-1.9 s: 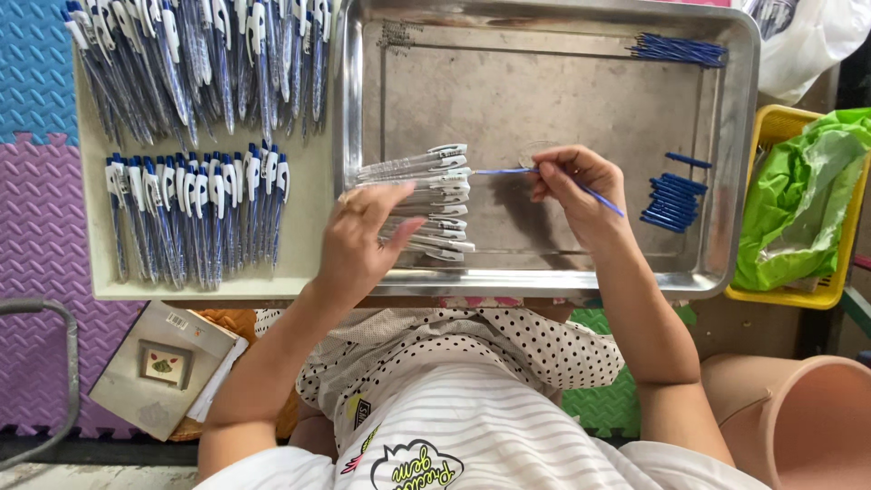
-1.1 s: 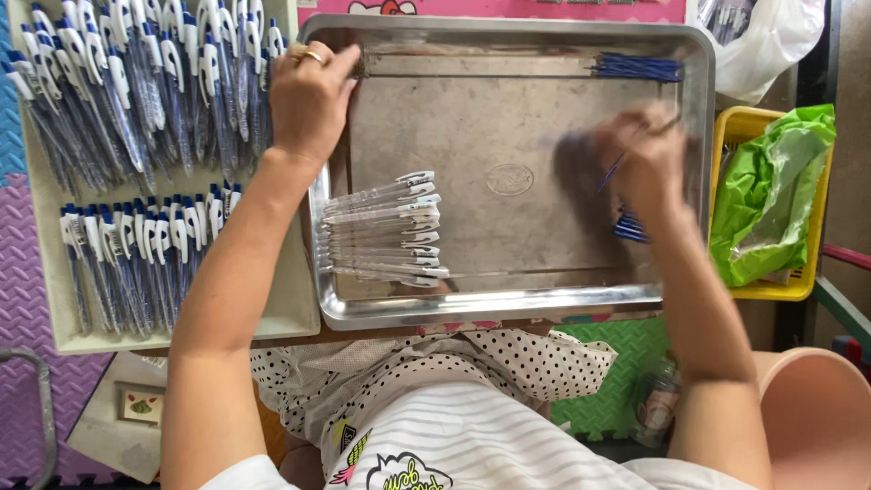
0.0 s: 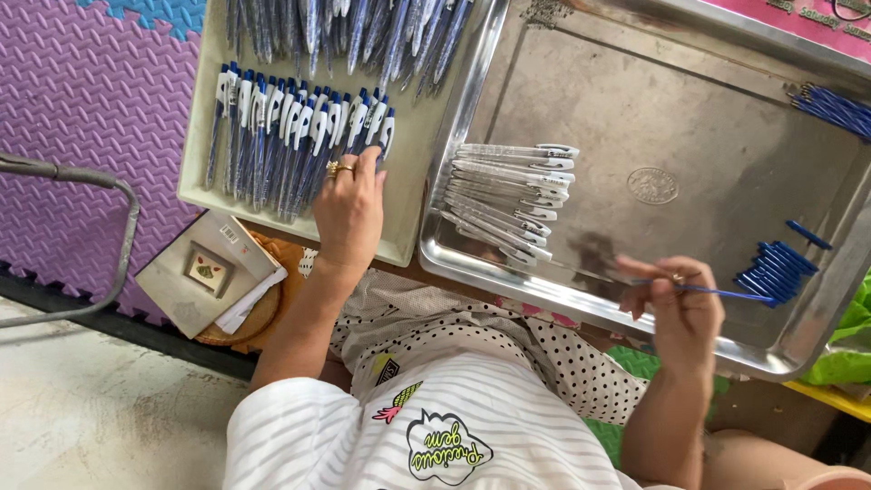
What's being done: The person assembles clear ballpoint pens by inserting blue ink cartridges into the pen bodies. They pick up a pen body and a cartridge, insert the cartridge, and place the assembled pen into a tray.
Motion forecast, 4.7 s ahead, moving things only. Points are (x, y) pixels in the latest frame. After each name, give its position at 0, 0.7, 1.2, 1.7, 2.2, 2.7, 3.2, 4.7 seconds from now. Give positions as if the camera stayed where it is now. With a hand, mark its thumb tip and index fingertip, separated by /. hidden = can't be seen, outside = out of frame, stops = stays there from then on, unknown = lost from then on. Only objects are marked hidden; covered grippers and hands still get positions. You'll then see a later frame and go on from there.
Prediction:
long blue ink cartridge with metal tip: (714, 291) (663, 326) (664, 350) (629, 377) (636, 391) (654, 353) (671, 318) (757, 360)
clear pen body with white clip: (365, 143) (546, 288) (539, 286) (540, 289) (541, 294) (539, 286) (562, 310) (541, 311)
blue pen plunger: (384, 99) (575, 237) (559, 234) (557, 251) (555, 276) (555, 254) (616, 266) (754, 307)
left hand: (380, 174)/(375, 151) (537, 312)/(553, 268) (536, 303)/(552, 265) (535, 307)/(547, 272) (535, 309)/(548, 280) (536, 302)/(546, 273) (552, 325)/(573, 297) (533, 320)/(554, 294)
right hand: (660, 281)/(659, 274) (586, 306)/(615, 312) (579, 305)/(589, 311) (560, 298)/(564, 307) (560, 299)/(562, 308) (579, 318)/(568, 319) (595, 272)/(599, 267) (764, 322)/(772, 321)

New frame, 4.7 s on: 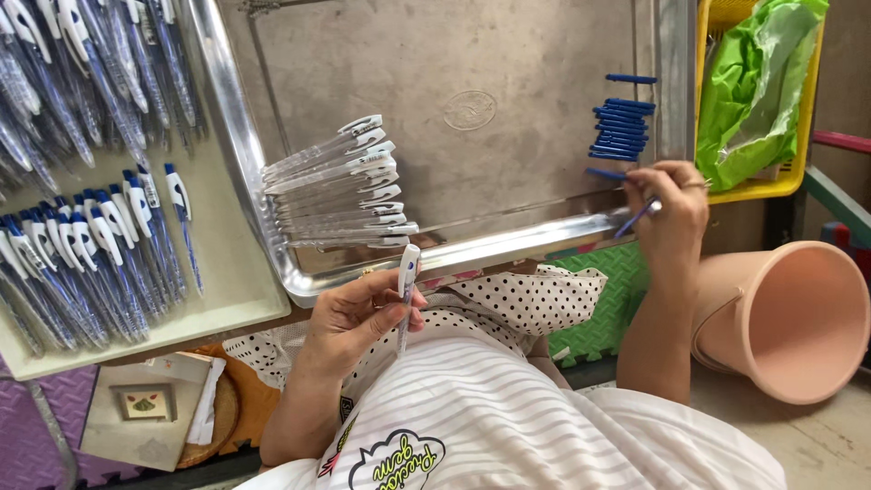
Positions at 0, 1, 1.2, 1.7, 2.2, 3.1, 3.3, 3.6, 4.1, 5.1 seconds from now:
long blue ink cartridge with metal tip: (634, 219) (521, 247) (489, 233) (503, 224) (523, 226) (551, 193) (582, 100) (601, 20) (385, 271) hidden
clear pen body with white clip: (406, 297) (409, 284) (370, 261) (288, 259) (269, 251) (249, 166) (246, 174) (217, 201) (235, 231) (334, 251)
blue ink cartridge: hidden (398, 305) (389, 245) (422, 215) (445, 205) (490, 138) (542, 57) hidden hidden hidden
left hand: (401, 310)/(410, 273) (394, 294)/(407, 269) (378, 288)/(369, 249) (285, 263)/(297, 249) (248, 256)/(266, 239) (243, 188)/(231, 173) (237, 204)/(229, 189) (212, 231)/(205, 218) (237, 250)/(226, 241) (347, 253)/(344, 241)
right hand: (625, 182)/(629, 178) (449, 232)/(439, 213) (431, 208)/(414, 197) (450, 208)/(446, 197) (465, 206)/(463, 199) (524, 143)/(520, 135) (599, 53)/(603, 65) outside (358, 225)/(358, 228) unknown

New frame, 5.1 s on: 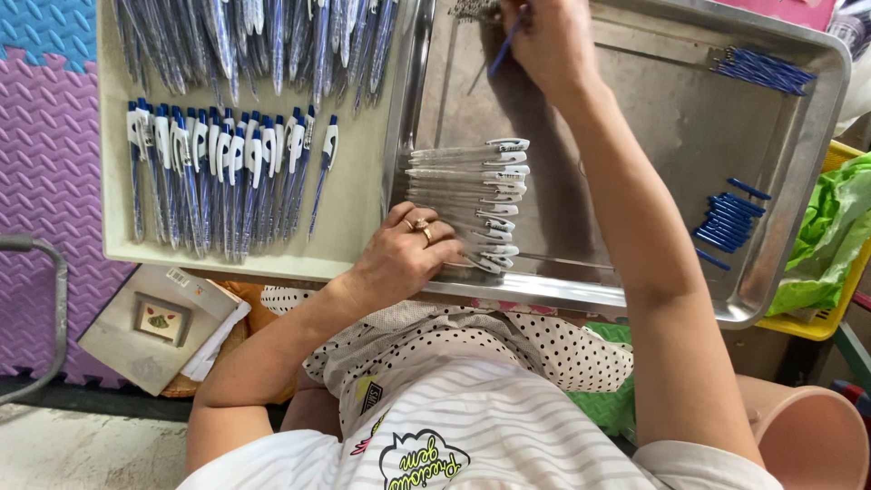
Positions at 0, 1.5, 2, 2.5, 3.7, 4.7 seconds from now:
long blue ink cartridge with metal tip: hidden (643, 269) (617, 348) (577, 354) (609, 296) (685, 296)
clear pen body with white clip: (323, 177) (376, 228) (489, 302) (492, 298) (517, 331) (509, 334)
blue pen plunger: (333, 120) (372, 159) (495, 248) (496, 255) (548, 275) (595, 247)
left hand: (460, 256)/(461, 244) (378, 231)/(371, 194) (483, 315)/(487, 269) (483, 312)/(484, 269) (506, 332)/(519, 296) (499, 333)/(518, 297)

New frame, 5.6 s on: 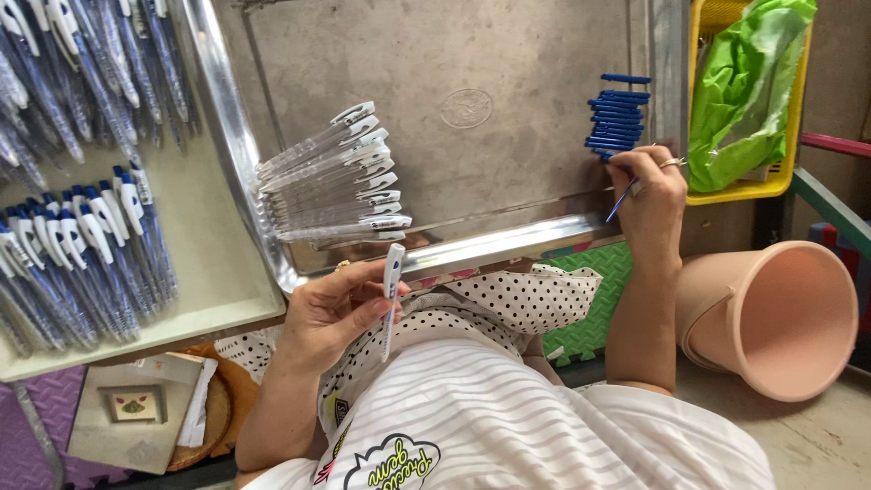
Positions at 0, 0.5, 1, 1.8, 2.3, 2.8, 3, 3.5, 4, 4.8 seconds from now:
long blue ink cartridge with metal tip: (622, 200) (534, 279) (485, 216) (517, 215) (517, 215) (664, 4) outside (484, 206) (370, 44) (399, 247)
clear pen body with white clip: (391, 299) (409, 301) (366, 235) (313, 228) (294, 220) (296, 195) (295, 182) (304, 178) (301, 208) (322, 239)
blue ink cartridge: hidden (401, 322) (380, 228) (441, 202) (444, 203) outside outside outside stops
left hand: (390, 306)/(393, 263) (414, 304)/(419, 254) (339, 267)/(336, 244) (263, 240)/(263, 215) (225, 229)/(232, 204) (211, 194)/(221, 172) (213, 183)/(220, 163) (228, 182)/(236, 161) (237, 224)/(246, 208) (304, 237)/(309, 221)
right hand: (610, 164)/(611, 162) (471, 258)/(460, 228) (432, 204)/(416, 196) (465, 202)/(457, 193) (467, 201)/(459, 195) outside outside (408, 208)/(406, 174) (330, 8)/(333, 7) (340, 235)/(333, 229)

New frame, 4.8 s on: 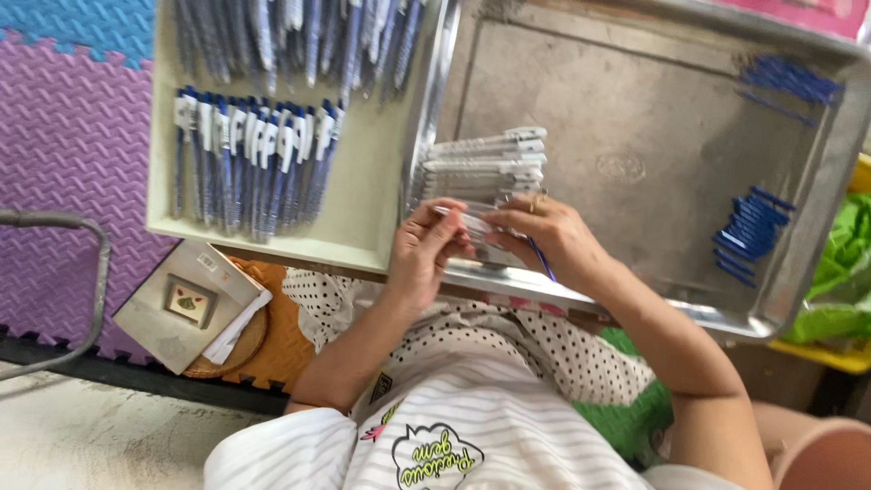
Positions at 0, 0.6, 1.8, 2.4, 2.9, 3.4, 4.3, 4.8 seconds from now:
long blue ink cartridge with metal tip: (540, 259) (532, 249) (587, 320) (593, 359) (584, 397) (585, 373) (685, 313) (629, 263)
clear pen body with white clip: hidden (324, 152) (506, 253) (504, 271) (487, 289) (493, 271) (508, 278) (526, 299)
blue pen plunger: hidden hidden (520, 215) (512, 244) (485, 271) (497, 242) (525, 231) (569, 249)
left hand: (453, 218)/(459, 207) (335, 167)/(321, 144) (497, 280)/(520, 232) (498, 294)/(518, 247) (490, 304)/(503, 264) (494, 296)/(509, 251) (505, 297)/(519, 265) (517, 312)/(536, 288)
right hand: (493, 228)/(489, 220) (516, 229)/(500, 217) (519, 277)/(542, 292) (515, 291)/(532, 305) (508, 313)/(521, 321) (510, 309)/(522, 316) (653, 273)/(614, 233) (570, 247)/(560, 247)

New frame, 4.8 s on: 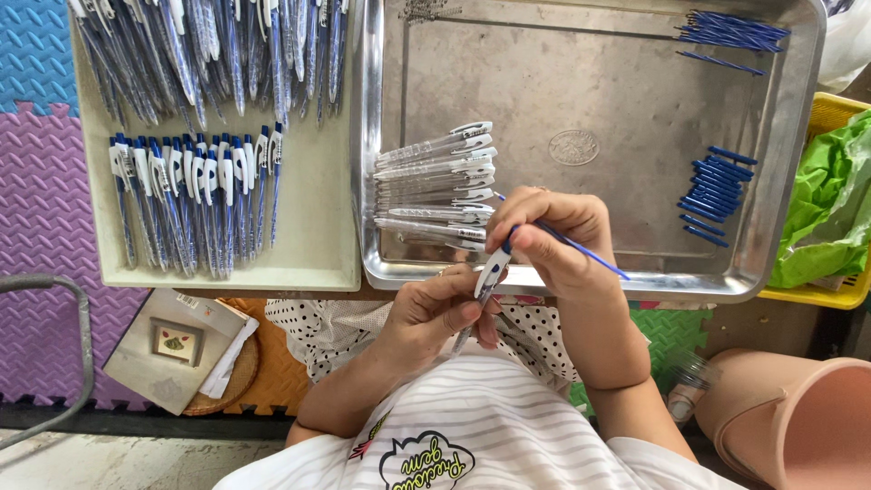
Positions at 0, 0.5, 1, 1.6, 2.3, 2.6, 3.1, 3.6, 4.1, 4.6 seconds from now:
long blue ink cartridge with metal tip: (572, 245) (667, 251) (713, 293) (697, 282) (556, 255) (583, 255) (610, 248) (622, 253) (727, 111) (715, 87)
clear pen body with white clip: (480, 295) (485, 291) (456, 277) (474, 278) (447, 242) (414, 223) (374, 188) (479, 214) (387, 44) (381, 31)
blue pen plunger: (510, 240) (568, 229) (689, 240) hidden hidden hidden hidden hidden hidden hidden
blue ink cartridge: hidden hidden hidden hidden (475, 236) (515, 230) (543, 221) (563, 213) (710, 54) (704, 40)
left hand: (478, 308)/(495, 281) (476, 312)/(495, 279) (454, 288)/(468, 255) (470, 294)/(481, 259) (441, 256)/(446, 237) (396, 225)/(403, 211) (336, 169)/(362, 169) (531, 213)/(537, 208) (431, 40)/(439, 31) (431, 24)/(425, 8)
right hand: (509, 238)/(503, 238) (614, 212)/(587, 207) (706, 251)/(709, 246) (679, 239)/(688, 232) (510, 234)/(499, 224) (532, 230)/(528, 223) (565, 224)/(560, 218) (566, 219)/(566, 209) (739, 82)/(743, 69) (734, 49)/(727, 38)

